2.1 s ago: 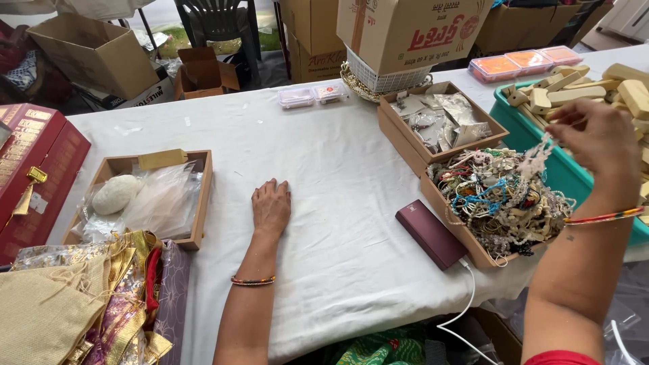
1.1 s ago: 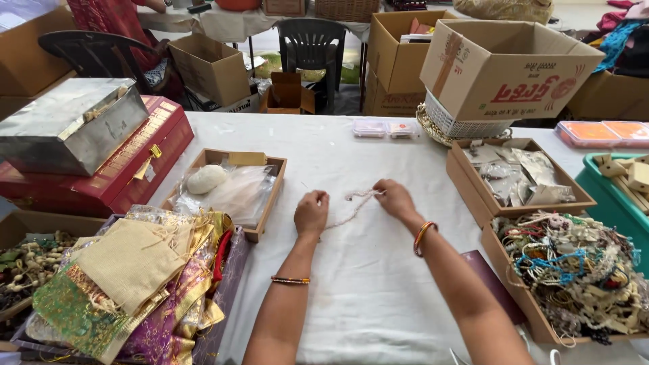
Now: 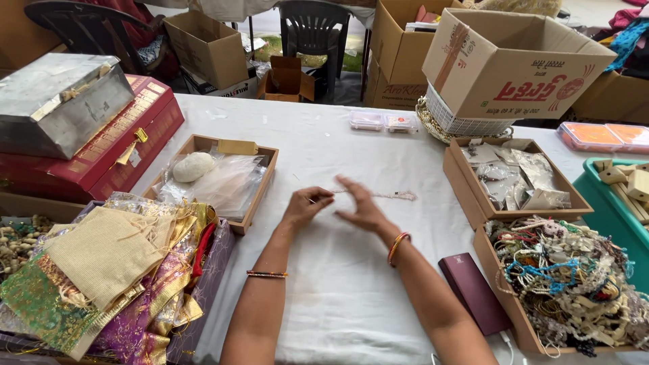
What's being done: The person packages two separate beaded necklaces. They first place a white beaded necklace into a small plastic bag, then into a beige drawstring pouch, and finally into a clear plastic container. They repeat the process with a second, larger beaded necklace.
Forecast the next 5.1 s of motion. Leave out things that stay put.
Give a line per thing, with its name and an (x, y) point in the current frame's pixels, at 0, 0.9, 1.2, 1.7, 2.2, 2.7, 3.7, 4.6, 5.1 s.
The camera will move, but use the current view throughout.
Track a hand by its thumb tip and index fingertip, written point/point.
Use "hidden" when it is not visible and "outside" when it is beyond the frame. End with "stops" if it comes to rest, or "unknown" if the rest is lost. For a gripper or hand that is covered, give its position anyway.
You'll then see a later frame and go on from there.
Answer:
white beaded necklace: (385, 196) (390, 189) (392, 186) (390, 194) (344, 191) (335, 183) (335, 199) (375, 202) (395, 204)
left hand: (330, 197)/(329, 192) (313, 190)/(308, 192) (331, 190)/(328, 187) (320, 178)/(326, 170) (336, 187)/(343, 193) (325, 179)/(339, 182) (335, 204)/(337, 209) (311, 184)/(311, 180) (328, 189)/(328, 185)
right hand: (337, 212)/(338, 178) (428, 176)/(432, 170) (324, 210)/(323, 188) (341, 201)/(351, 205) (352, 192)/(355, 194) (345, 193)/(343, 194) (342, 208)/(337, 188) (417, 178)/(428, 173) (346, 195)/(348, 191)

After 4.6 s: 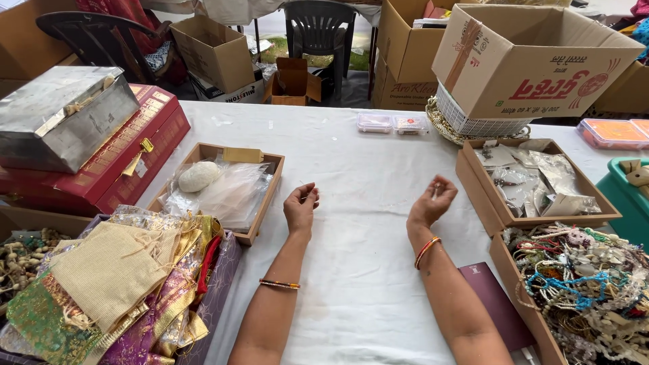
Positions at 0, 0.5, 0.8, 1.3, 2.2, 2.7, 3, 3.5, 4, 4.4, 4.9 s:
white beaded necklace: (384, 207) (405, 209) (402, 208) (403, 213) (333, 210) (340, 212) (329, 183) (316, 186) (326, 182) (345, 205) (341, 208)
left hand: (318, 189)/(318, 185) (336, 194)/(336, 190) (336, 190)/(344, 190) (339, 195)/(346, 201) (330, 191)/(328, 214) (336, 190)/(338, 212) (324, 183)/(337, 182) (324, 188)/(324, 183) (327, 189)/(334, 183) (349, 206)/(350, 215) (344, 208)/(342, 213)
right hand: (428, 181)/(439, 176) (354, 200)/(356, 195) (357, 201)/(353, 203) (354, 202)/(352, 208) (360, 197)/(361, 193) (356, 201)/(358, 198) (343, 219)/(348, 216) (358, 204)/(362, 205) (346, 217)/(345, 210) (351, 205)/(353, 202) (346, 212)/(346, 208)

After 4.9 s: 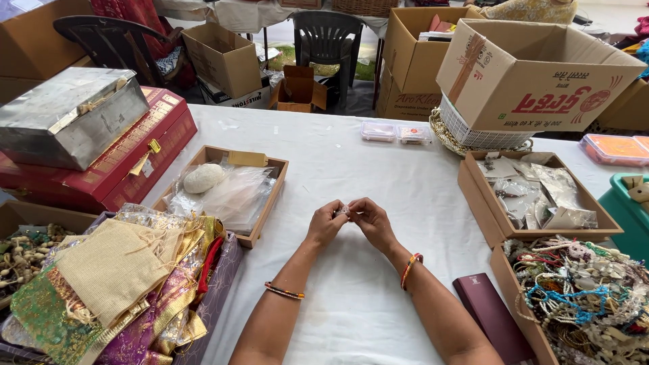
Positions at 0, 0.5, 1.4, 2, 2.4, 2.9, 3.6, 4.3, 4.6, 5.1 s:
white beaded necklace: (345, 211) (342, 211) (342, 215) (345, 209) (337, 198) (341, 211) stops
left hand: (347, 212)/(346, 216) (343, 215)/(345, 216) (345, 219)/(341, 214) (348, 209)/(346, 206) (341, 199)/(343, 197) (338, 205)/(342, 211) (342, 213)/(341, 215) (343, 211)/(342, 205) (342, 208)/(339, 203) (346, 208)/(341, 204)
right hand: (349, 215)/(350, 211) (344, 219)/(337, 202) (343, 216)/(340, 208) (354, 207)/(354, 207) (342, 219)/(343, 212) (350, 212)/(345, 206) (350, 214)/(348, 205) (351, 207)/(344, 208) (348, 211)/(344, 210) (348, 209)/(345, 202)

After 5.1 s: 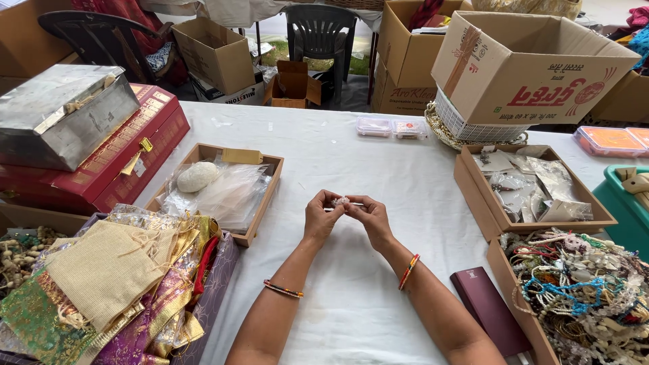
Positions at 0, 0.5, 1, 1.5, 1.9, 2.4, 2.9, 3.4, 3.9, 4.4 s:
left hand: (346, 204)/(341, 200) (346, 198)/(343, 193) (344, 200)/(340, 196) (332, 187)/(323, 183) (242, 183)/(233, 173) (232, 180)/(225, 173) (245, 178)/(247, 172) (243, 179)/(241, 172) (246, 177)/(244, 176) (239, 172)/(238, 166)

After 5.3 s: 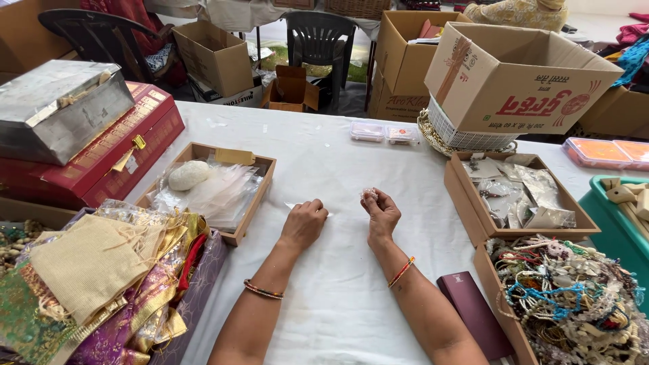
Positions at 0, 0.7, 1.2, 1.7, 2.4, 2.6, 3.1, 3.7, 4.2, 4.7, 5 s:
white beaded necklace: (369, 195) (345, 202) (339, 206) (333, 211) (333, 218) (336, 219) (337, 213) (339, 203) (338, 217) stops
small clear plastic bag: (306, 208) (309, 204) (310, 196) (306, 199) (301, 198) (302, 198) (308, 198) (327, 200) stops
left hand: (322, 215)/(325, 211) (326, 212)/(329, 212) (329, 217)/(328, 216) (328, 219)/(325, 207) (321, 214)/(327, 207) (322, 219)/(330, 208) (317, 221)/(333, 206) (328, 208)/(325, 189) (324, 204)/(329, 198) stops
right hand: (367, 194)/(371, 188) (342, 207)/(345, 197) (337, 211)/(338, 199) (333, 214)/(331, 204) (327, 220)/(336, 213) (329, 219)/(333, 214) (329, 215)/(333, 212) (342, 202)/(340, 192) (336, 210)/(343, 201) (339, 202)/(344, 204) (327, 217)/(338, 211)

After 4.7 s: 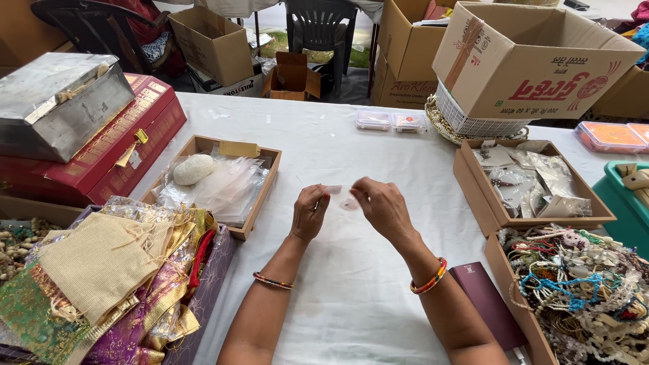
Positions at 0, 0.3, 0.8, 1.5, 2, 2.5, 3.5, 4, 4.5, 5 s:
white beaded necklace: (349, 204) (348, 206) (354, 207) (325, 211) (340, 210) (357, 215) (359, 226) (347, 199) (340, 210) (343, 215)
small clear plastic bag: (341, 196) (338, 195) (345, 184) (346, 202) (341, 202) (336, 203) (337, 215) (352, 177) (344, 191) (348, 195)
left hand: (329, 191)/(336, 187) (330, 193)/(337, 187) (327, 191)/(310, 163) (328, 194)/(328, 190) (335, 193)/(335, 192) (320, 191)/(317, 186) (316, 200)/(324, 196) (332, 195)/(309, 169) (338, 201)/(333, 183) (339, 206)/(344, 191)
right hand: (350, 192)/(356, 193) (340, 207)/(350, 201) (361, 185)/(367, 182) (381, 181)/(375, 178) (363, 190)/(359, 183) (357, 196)/(359, 188) (366, 202)/(360, 203) (365, 193)/(371, 179) (345, 211)/(350, 194) (351, 202)/(349, 197)

